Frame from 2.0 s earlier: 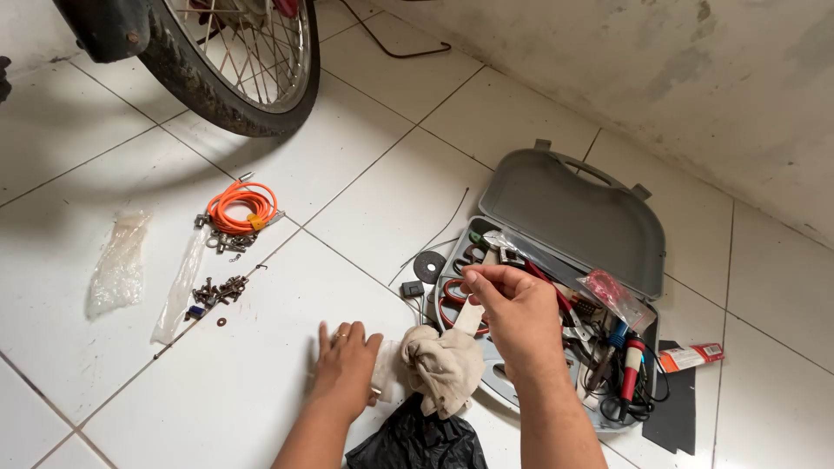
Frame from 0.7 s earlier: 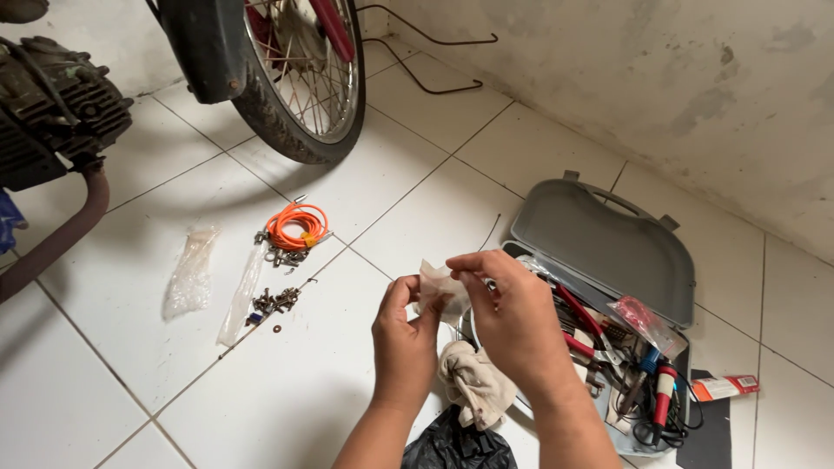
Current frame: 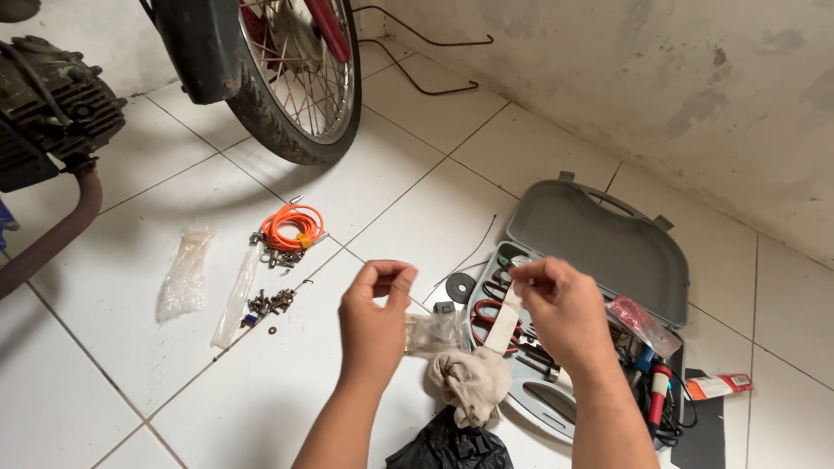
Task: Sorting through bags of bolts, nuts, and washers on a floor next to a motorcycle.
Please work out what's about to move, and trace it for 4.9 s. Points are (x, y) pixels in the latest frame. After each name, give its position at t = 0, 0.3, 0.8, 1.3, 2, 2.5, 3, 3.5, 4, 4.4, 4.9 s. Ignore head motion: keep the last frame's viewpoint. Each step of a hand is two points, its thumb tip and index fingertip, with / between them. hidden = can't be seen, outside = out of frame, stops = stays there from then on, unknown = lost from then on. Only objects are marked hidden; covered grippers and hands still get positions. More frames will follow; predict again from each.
small clear zip bag of bolts: (431, 334) (431, 334) (438, 324) (441, 269) (442, 280) (439, 286) (449, 295) (463, 294) (581, 310) (635, 380) (623, 393)
left hand: (413, 270)/(410, 275) (425, 282)/(423, 290) (412, 288)/(411, 294) (421, 270)/(406, 242) (426, 254)/(423, 253) (426, 254)/(425, 259) (443, 268)/(438, 270) (457, 268)/(455, 270) (428, 259)/(421, 240) (420, 261)/(418, 247) (396, 257)/(397, 244)
right hand: (517, 284)/(514, 277) (481, 330)/(480, 326) (464, 343)/(468, 349) (470, 249)/(473, 254) (480, 263)/(484, 264) (464, 273)/(473, 268) (453, 280)/(466, 274) (459, 296)/(454, 284) (594, 302)/(580, 301) (653, 372)/(647, 376) (655, 291)/(633, 287)

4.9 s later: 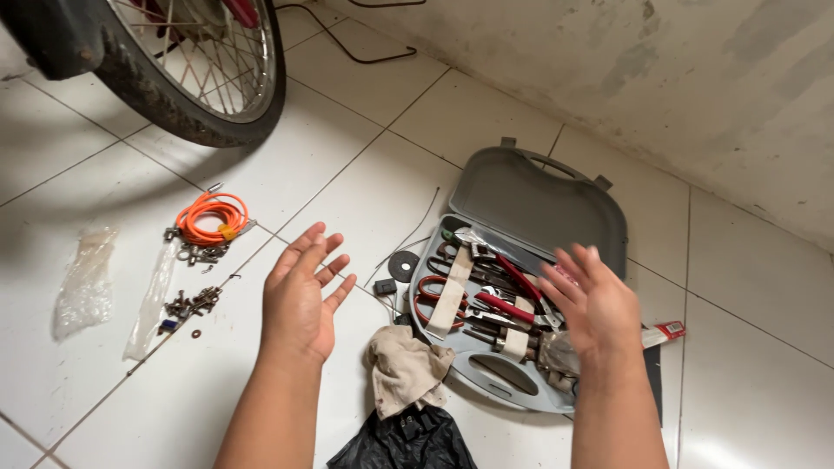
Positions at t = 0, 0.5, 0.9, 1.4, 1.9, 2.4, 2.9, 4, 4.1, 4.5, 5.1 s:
long narrow clear plastic sleeve: (150, 302) (150, 302) (150, 302) (158, 296) (256, 315) (268, 287) (237, 293) (146, 348) (130, 341) (53, 212) (97, 241)
left hand: (321, 242)/(324, 227) (284, 275)/(289, 261) (248, 336)/(217, 317) (208, 354)/(173, 337) (284, 337)/(258, 315) (280, 304)/(252, 292) (272, 280)/(269, 287) (191, 301)/(189, 295) (176, 301)/(170, 296) (127, 223)/(111, 212) (163, 266)/(150, 245)
right hand: (595, 252)/(576, 249) (424, 226)/(398, 227) (370, 239)/(348, 242) (361, 247)/(341, 253) (322, 290)/(310, 283) (299, 317)/(297, 292) (295, 324)/(295, 311) (254, 273)/(255, 254) (256, 260)/(259, 238) (220, 284)/(224, 251) (237, 249)/(231, 243)

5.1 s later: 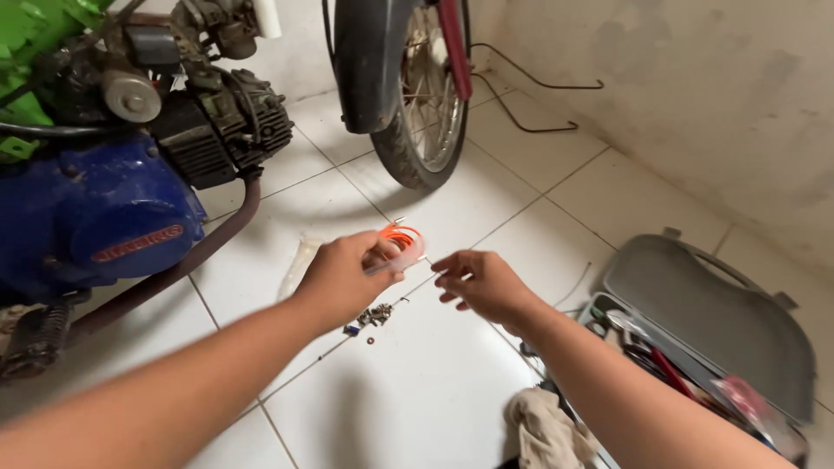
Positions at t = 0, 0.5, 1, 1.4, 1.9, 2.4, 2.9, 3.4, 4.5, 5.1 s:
small clear zip bag of bolts: outside outside outside outside outside outside outside outside (441, 356) (416, 336)
long narrow clear plastic sleeve: (391, 258) (343, 294) (332, 298) (344, 300) (360, 311) (354, 311) (368, 308) (385, 317) (363, 365) (363, 365)
short metal bolt: hidden hidden (374, 315) (435, 309) (461, 333) (463, 341) (463, 341) (463, 341) hidden hidden
left hand: (401, 282)/(391, 264) (340, 302)/(334, 292) (327, 307)/(322, 296) (340, 311)/(334, 302) (359, 321)/(353, 311) (357, 319)/(350, 310) (378, 321)/(368, 309) (395, 335)/(387, 318) (455, 352)/(436, 341) (414, 339)/(418, 339)
right hand: (441, 280)/(432, 274) (411, 330)/(398, 317) (399, 338)/(380, 321) (440, 317)/(443, 312) (463, 341)/(467, 339) (491, 330)/(493, 324) (618, 329)/(617, 327) outside (446, 335)/(459, 345) (420, 341)/(428, 344)

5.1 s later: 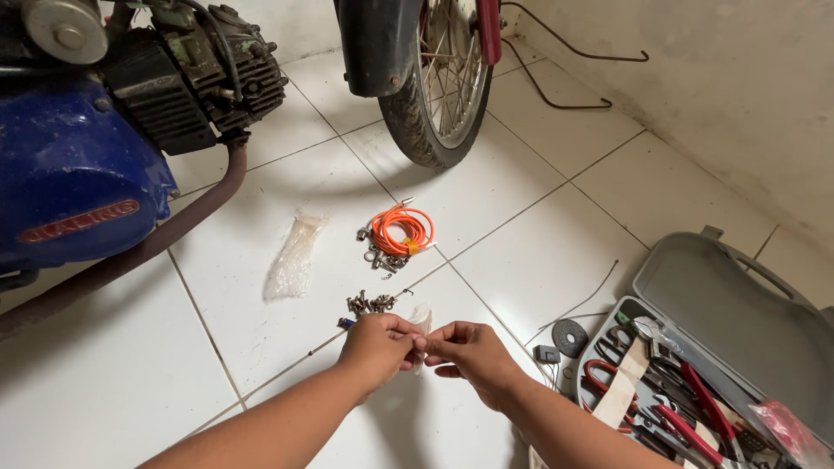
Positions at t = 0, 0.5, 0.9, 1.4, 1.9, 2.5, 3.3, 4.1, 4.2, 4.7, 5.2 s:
short metal bolt: hidden hidden (476, 345) (470, 315) (452, 314) hidden hidden hidden hidden hidden hidden
small silver nut: hidden hidden hidden hidden hidden hidden hidden hidden hidden (400, 250) (461, 255)
left hand: (415, 337)/(420, 337) (408, 332)/(405, 327) (409, 334)/(418, 317) (410, 330)/(421, 315) (413, 326)/(422, 311) (413, 327)/(421, 312) (362, 271)/(370, 245) (349, 275)/(342, 272) (325, 286)/(352, 259) (389, 249)/(396, 238) (448, 252)/(454, 238)
right hand: (422, 343)/(431, 345) (444, 338)/(455, 346) (486, 373)/(474, 351) (479, 319)/(470, 308) (459, 319)/(456, 309) (452, 354)/(425, 327) (465, 367)/(431, 333) (475, 363)/(453, 338) (476, 362)/(456, 341) (500, 345)/(484, 330) (549, 380)/(538, 370)

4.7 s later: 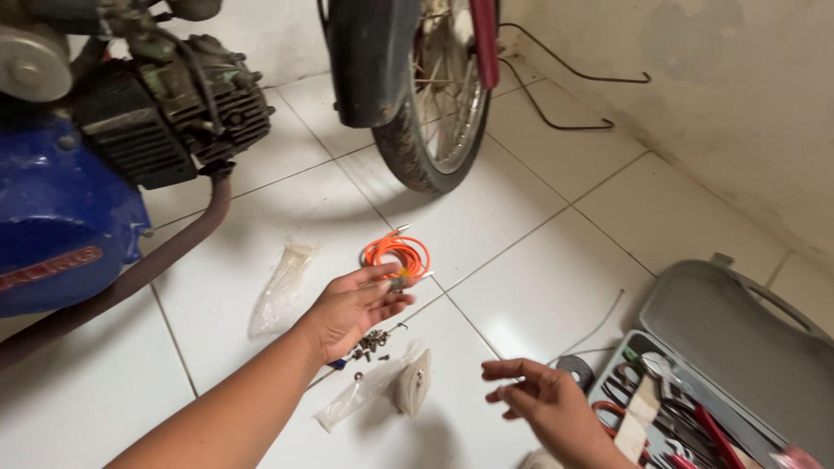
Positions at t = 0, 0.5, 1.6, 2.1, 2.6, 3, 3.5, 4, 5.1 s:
small clear zip bag of bolts: (412, 383) (412, 383) hidden hidden (415, 378) (406, 384) (418, 378) (491, 352) (531, 371)
beige cloth rag: (541, 460) (541, 460) (511, 362) (517, 448) stops
small silver nut: (397, 283) (461, 296) hidden (513, 335) (482, 355) (416, 373) hidden hidden hidden
left hand: (385, 283)/(393, 269) (446, 294)/(454, 275) (493, 362)/(498, 296) (512, 348)/(533, 266) (426, 365)/(403, 338) (407, 368)/(409, 366) (411, 369)/(415, 357) (465, 335)/(471, 282) (523, 344)/(523, 340)
right hand: (502, 392)/(485, 373) (556, 431)/(543, 416) (531, 387)/(527, 366) (537, 332)/(522, 322) (483, 364)/(479, 349) (423, 382)/(423, 366) (433, 404)/(438, 371) (519, 368)/(513, 347) (553, 366)/(566, 360)

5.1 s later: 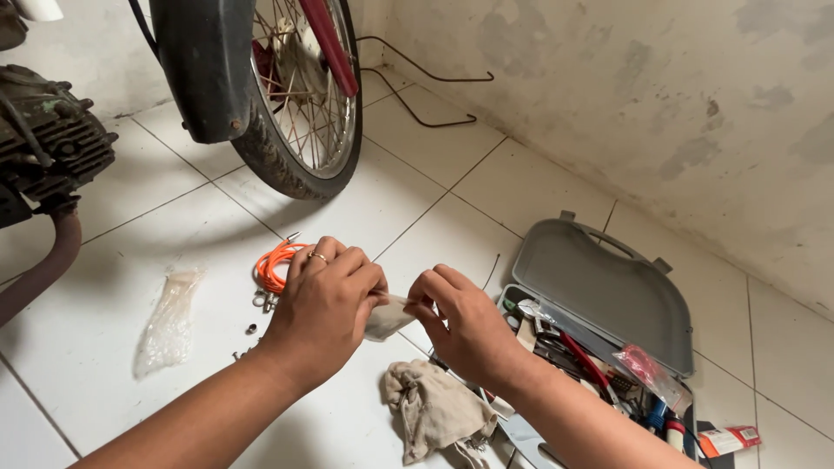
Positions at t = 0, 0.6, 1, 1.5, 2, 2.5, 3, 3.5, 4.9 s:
small clear zip bag of bolts: (388, 318) (406, 332) (529, 305) (556, 339) (575, 344) stops
long narrow clear plastic sleeve: (271, 394) (271, 394) (271, 394) (271, 394) (271, 394) (271, 394) (286, 387) (292, 365) (319, 387)
left hand: (379, 298)/(378, 295) (397, 314)/(402, 307) (341, 278)/(331, 234) (297, 281)/(281, 258) (279, 298)/(270, 279) (268, 371)/(262, 364) (265, 419)/(254, 391) (247, 421)/(264, 404) (164, 388)/(176, 369)
right hand: (409, 311)/(418, 304) (425, 323)/(418, 315) (547, 296)/(536, 295) (581, 326)/(577, 324) (493, 295)/(490, 288) (348, 347)/(334, 334) (338, 346)/(323, 341) (331, 336)/(325, 328) (368, 345)/(369, 331)

